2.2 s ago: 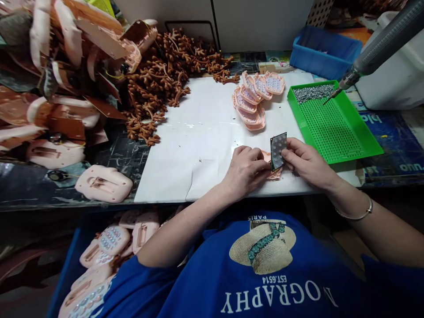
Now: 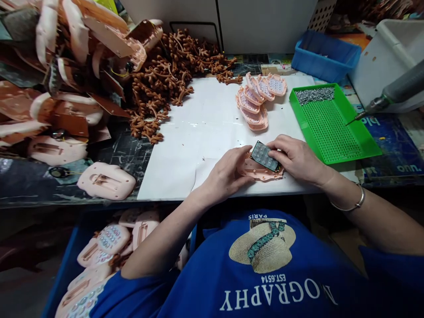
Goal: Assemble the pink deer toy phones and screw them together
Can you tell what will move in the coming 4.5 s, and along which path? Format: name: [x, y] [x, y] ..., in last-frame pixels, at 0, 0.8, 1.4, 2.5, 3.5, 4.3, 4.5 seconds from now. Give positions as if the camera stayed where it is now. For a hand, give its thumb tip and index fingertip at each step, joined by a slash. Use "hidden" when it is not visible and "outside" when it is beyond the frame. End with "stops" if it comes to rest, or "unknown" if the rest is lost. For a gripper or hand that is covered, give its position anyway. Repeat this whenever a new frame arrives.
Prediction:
green circuit board: [265, 156] [258, 172] [257, 171] [255, 171] hidden [282, 167] [281, 167]
pink toy phone back shell: [264, 171] [255, 172] [253, 172] [253, 171] hidden [285, 170] [284, 169]
gray electric screwdriver: [401, 90] [401, 90] [401, 90] [401, 90] [401, 90] outside outside
left hand: [254, 178]/[254, 149] [257, 184]/[245, 147] [260, 184]/[246, 148] [260, 185]/[244, 147] [264, 183]/[266, 170] [274, 180]/[283, 168] [278, 180]/[286, 169]
right hand: [268, 152]/[263, 152] [263, 179]/[252, 162] [263, 178]/[255, 165] [261, 179]/[255, 164] [259, 176]/[252, 166] outside [420, 95]/outside

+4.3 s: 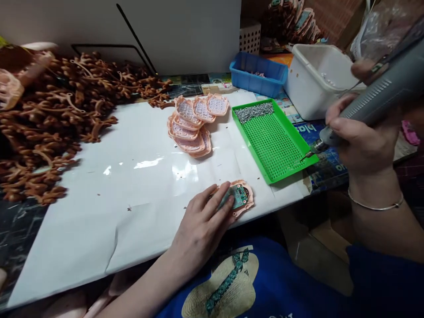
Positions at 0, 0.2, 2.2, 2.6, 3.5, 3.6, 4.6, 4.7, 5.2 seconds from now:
pink toy phone back shell: [237, 200] [236, 199] [243, 199] [242, 198] [236, 199] [236, 198] [235, 200] [235, 200] [229, 207]
gray electric screwdriver: [378, 99] [373, 103] [286, 147] [292, 140] [395, 95] [386, 96] [309, 161] [293, 174] [255, 185]
left hand: [228, 215]/[233, 200] [232, 213]/[237, 200] [237, 217]/[238, 201] [236, 217]/[239, 202] [223, 214]/[235, 199] [223, 215]/[236, 199] [212, 204]/[219, 187] [204, 198]/[211, 186] [210, 201]/[215, 189]
right hand: [330, 119]/[351, 80] [327, 117]/[341, 98] [234, 167]/[246, 140] [235, 172]/[248, 158] [331, 115]/[345, 101] [329, 118]/[341, 104] unknown

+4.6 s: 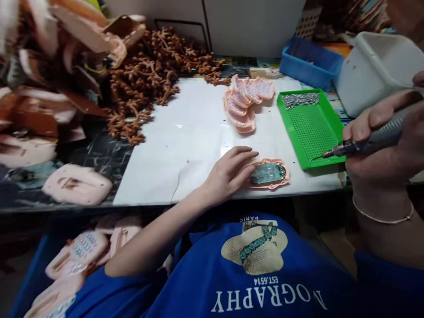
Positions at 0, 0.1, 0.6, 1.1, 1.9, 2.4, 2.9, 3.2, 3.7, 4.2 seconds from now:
green circuit board: [266, 174] [266, 174] [260, 174] [258, 179] [231, 172] [231, 172] [231, 172] [235, 171] [243, 170] [243, 170]
pink toy phone back shell: [267, 175] [267, 175] [261, 179] [258, 180] [231, 173] [231, 173] [231, 173] [236, 172] [245, 171] [245, 170]
gray electric screwdriver: [367, 138] [353, 144] [322, 144] [324, 154] hidden hidden [381, 90] stops
brown plastic antler: hidden hidden hidden hidden hidden [221, 87] [246, 130] [254, 152] [257, 156] [256, 158]
left hand: [253, 169]/[260, 158] [246, 164]/[252, 157] [250, 168]/[254, 160] [256, 172]/[254, 173] [209, 133]/[210, 133] [216, 87]/[219, 89] [232, 127]/[232, 131] [257, 173]/[255, 166] [244, 179]/[246, 161] [245, 179]/[246, 159]

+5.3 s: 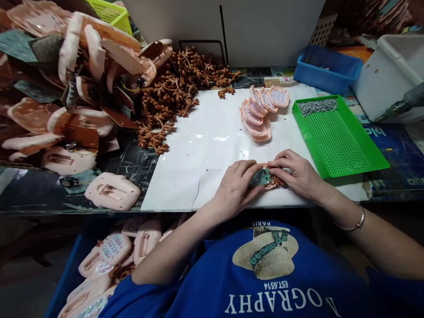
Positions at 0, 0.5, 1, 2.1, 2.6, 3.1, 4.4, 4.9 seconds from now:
green circuit board: [262, 178] [245, 163] hidden hidden hidden hidden hidden hidden
pink toy phone back shell: [264, 178] [248, 164] [275, 106] [281, 76] [273, 167] [263, 175] [259, 176] [277, 169]
brown plastic antler: hidden [262, 140] [270, 59] hidden [258, 140] [260, 154] [242, 163] [293, 137]
brown plastic antler: [276, 181] [268, 146] [268, 71] hidden [255, 151] [246, 175] [225, 176] [273, 135]
pink keypad front shell: [260, 133] [260, 133] [260, 133] [258, 133] [268, 165] [271, 181] [257, 186] hidden
left hand: [264, 186]/[265, 166] [261, 172]/[247, 142] [253, 128]/[249, 109] [253, 134]/[258, 132] [272, 174]/[273, 151] [266, 189]/[268, 163] [242, 186]/[246, 168] [286, 183]/[275, 155]
right hand: [271, 169]/[266, 166] [279, 165]/[279, 149] [266, 107]/[273, 87] [272, 83]/[287, 69] [273, 186]/[267, 145] [270, 193]/[271, 164] [276, 186]/[273, 177] [283, 176]/[278, 163]

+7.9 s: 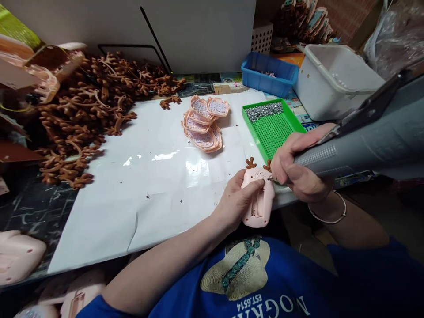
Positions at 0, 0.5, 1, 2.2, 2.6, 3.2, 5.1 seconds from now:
pink toy phone back shell: [258, 197] [257, 198] [258, 196] [258, 199] [259, 200] [256, 222] [243, 175]
gray electric screwdriver: [381, 124] [379, 114] [380, 117] [313, 132] [348, 112] [387, 122] [354, 156]
brown plastic antler: [268, 165] [268, 166] [269, 164] hidden hidden [273, 190] [240, 147]
brown plastic antler: [250, 163] [250, 163] [251, 162] [249, 166] [249, 166] [252, 187] [225, 151]
left hand: [267, 177]/[260, 176] [266, 180]/[260, 175] [265, 179]/[259, 175] [264, 184]/[262, 178] [265, 184]/[263, 177] [262, 236]/[265, 229] [249, 173]/[254, 169]

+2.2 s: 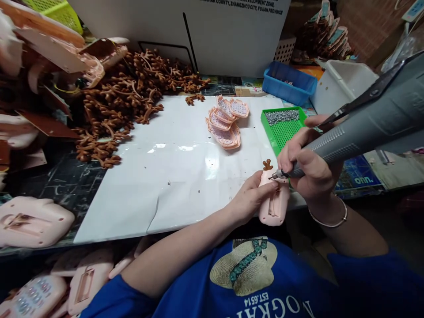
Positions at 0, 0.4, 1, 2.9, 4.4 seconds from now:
pink toy phone back shell: [274, 197] [275, 198] [272, 217] [260, 173] [262, 174]
gray electric screwdriver: [361, 131] [386, 118] [409, 136] [383, 158] outside
brown plastic antler: hidden hidden [290, 190] [260, 146] [263, 146]
brown plastic antler: [268, 164] [268, 165] [269, 184] [246, 149] [247, 148]
left hand: [283, 183]/[278, 177] [283, 183]/[279, 177] [279, 231]/[280, 226] [266, 171]/[271, 168] [268, 171]/[272, 167]
right hand: [295, 154]/[312, 126] [293, 165]/[302, 134] [353, 142]/[368, 128] [289, 178]/[295, 158] [367, 131]/[386, 118]

